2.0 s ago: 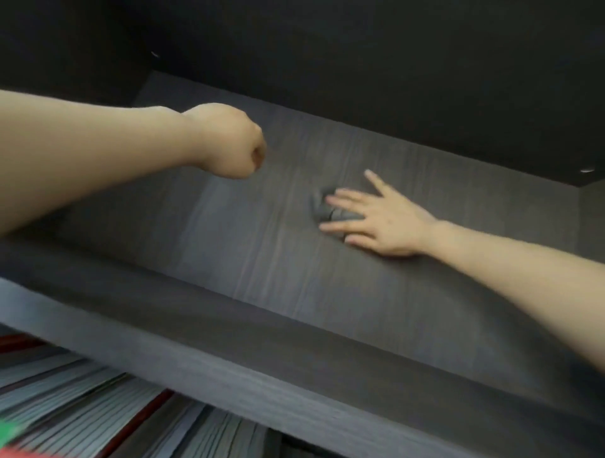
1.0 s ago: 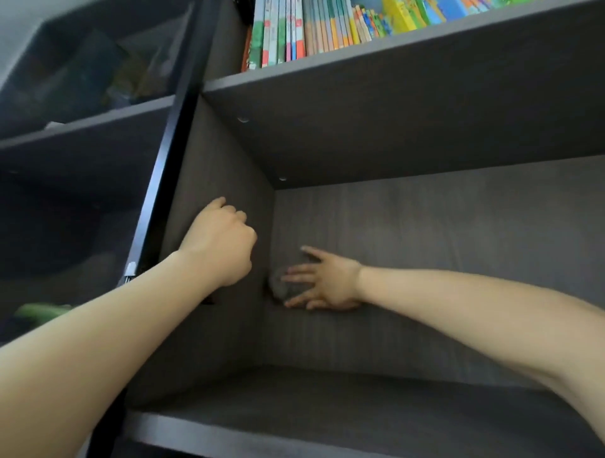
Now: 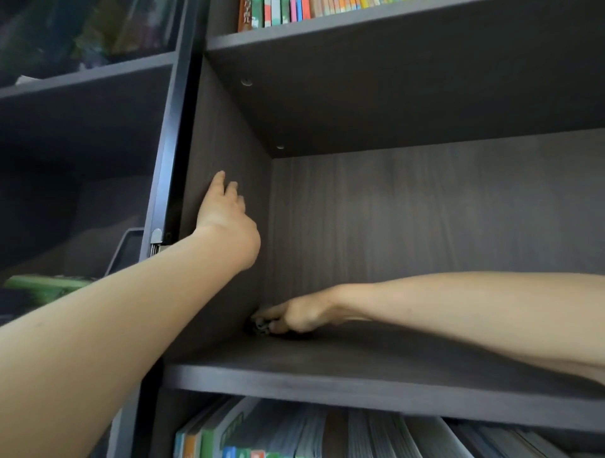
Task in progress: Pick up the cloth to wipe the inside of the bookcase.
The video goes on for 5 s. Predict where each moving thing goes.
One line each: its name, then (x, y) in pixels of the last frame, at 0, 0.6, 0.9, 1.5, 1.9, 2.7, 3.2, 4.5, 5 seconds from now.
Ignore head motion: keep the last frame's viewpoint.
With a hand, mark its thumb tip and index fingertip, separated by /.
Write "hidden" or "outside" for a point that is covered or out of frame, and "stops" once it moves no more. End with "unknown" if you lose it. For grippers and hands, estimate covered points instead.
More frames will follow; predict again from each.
grey cloth: (264, 325) outside hidden hidden hidden hidden hidden hidden hidden
left hand: (239, 239)/(248, 211) (306, 257)/(296, 255) (599, 323)/(574, 261) unknown
right hand: (275, 323)/(258, 312) outside unknown

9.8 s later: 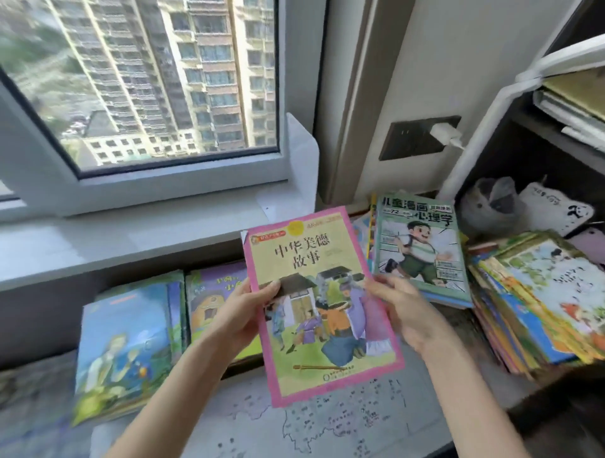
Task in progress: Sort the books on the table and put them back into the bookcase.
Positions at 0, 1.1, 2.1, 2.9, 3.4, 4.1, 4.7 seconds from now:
pink-bordered yellow storybook: (320, 304) outside stops
blue book with boy on cover: (123, 348) (123, 348) (308, 327) (319, 314) hidden hidden hidden
book with moon and trees cover: hidden hidden (137, 345) (136, 337) (164, 295) (311, 300) (324, 306)
purple and lime green book: (216, 302) (216, 302) (216, 302) (216, 302) (306, 307) (324, 350) hidden
left hand: (283, 288)/(289, 279) (57, 452)/outside (125, 388)/(110, 386) (117, 359)/(103, 368) (145, 319)/(142, 313) (298, 313)/(284, 309) (206, 357)/(202, 343)
right hand: (357, 284)/(356, 280) (186, 392)/(198, 409) (332, 353)/(341, 338) (245, 328)/(281, 314) (335, 331)/(338, 331) (342, 313)/(346, 300) (249, 322)/(272, 307)

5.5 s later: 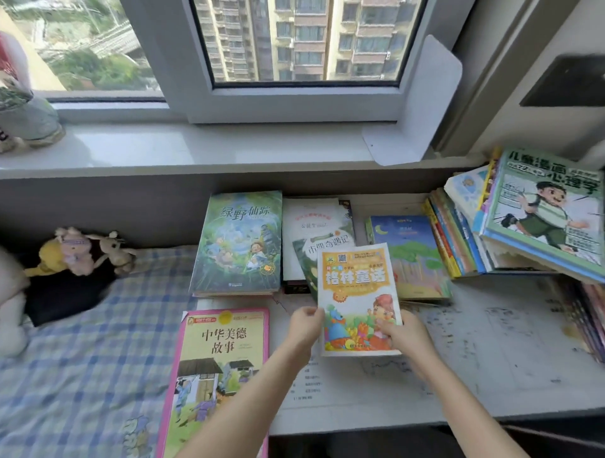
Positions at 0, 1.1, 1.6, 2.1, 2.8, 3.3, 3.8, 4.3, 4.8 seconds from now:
orange and white fairy tale book: (358, 299) (412, 249) (400, 222) stops
green Pinocchio book: (317, 257) (338, 240) (365, 239) (399, 243) (373, 230) (373, 230) (373, 230) hidden hidden
pale green booklet with red seal: (317, 219) (317, 219) (317, 219) (317, 219) (331, 227) (411, 248) (416, 264) stops
purple detective book: hidden hidden hidden (351, 239) (351, 239) (351, 239) (324, 240) (340, 255) (331, 356)
left hand: (319, 311)/(327, 317) (307, 260)/(311, 259) (326, 272)/(333, 269) (289, 283)/(293, 271) (297, 260)/(290, 238) (295, 267)/(291, 240) (260, 290)/(263, 247) stops
right hand: (379, 324)/(377, 322) (432, 268)/(435, 264) (381, 259)/(388, 252) (439, 255)/(439, 248) (366, 255)/(367, 258) (441, 274)/(454, 273) (330, 262)/(354, 266) (350, 280)/(375, 281) (363, 379)/(371, 351)

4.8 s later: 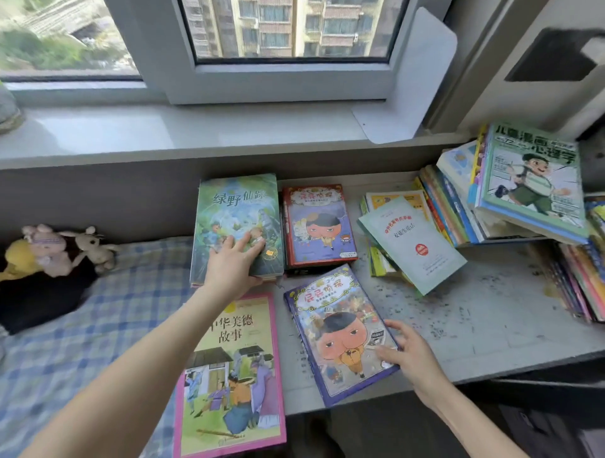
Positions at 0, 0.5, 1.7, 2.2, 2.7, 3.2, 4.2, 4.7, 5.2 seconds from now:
purple detective book: (341, 333) (316, 345) (318, 348) (318, 348) (318, 348) hidden hidden hidden hidden
red-bordered detective book: (320, 225) (320, 225) (338, 228) (346, 232) (338, 323) (361, 407) stops
green detective book: hidden hidden (318, 226) (318, 226) (318, 226) (318, 226) (357, 277) (311, 347) (311, 347)
left hand: (263, 277)/(262, 235) (259, 276)/(262, 237) (243, 275)/(263, 237) (239, 273)/(262, 238) (246, 276)/(262, 239) (239, 273)/(263, 238) (234, 275)/(263, 239) (240, 272)/(264, 239) (241, 274)/(263, 238)
right hand: (373, 352)/(379, 326) (334, 367)/(360, 364) (352, 262)/(368, 257) (359, 261)/(354, 260) (351, 360)/(351, 347) (345, 265)/(367, 289) (384, 298)/(389, 293) (344, 285)/(358, 306) (324, 247)/(349, 245)

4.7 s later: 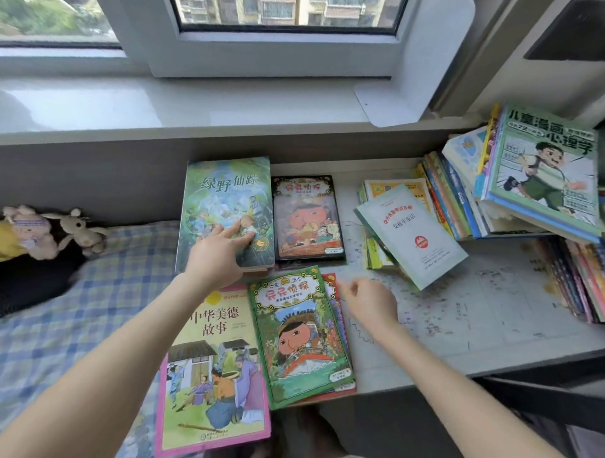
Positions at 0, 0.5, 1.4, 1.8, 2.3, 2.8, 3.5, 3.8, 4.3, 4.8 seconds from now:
black detective book: (308, 217) (308, 216) (362, 234) (376, 265) (344, 306) (364, 297) (308, 334) (284, 339) stops
book with mountain cover: hidden hidden (306, 240) (277, 213) (230, 185) (246, 214) (236, 208) (265, 211) (408, 240) (417, 235)
left hand: (228, 263)/(255, 227) (229, 265)/(254, 227) (311, 250)/(306, 255) (252, 212)/(249, 196) (199, 191)/(196, 170) (214, 215)/(213, 198) (203, 213)/(201, 198) (228, 221)/(231, 210) (346, 251)/(347, 243) (372, 226)/(377, 229)
right hand: (337, 278)/(352, 300) (319, 237)/(345, 235) (384, 265)/(374, 253) (399, 302)/(391, 277) (371, 349)/(362, 335) (410, 352)/(384, 329) (345, 348)/(340, 332) (341, 298)/(350, 307) (453, 245)/(444, 228) (378, 267)/(394, 233)

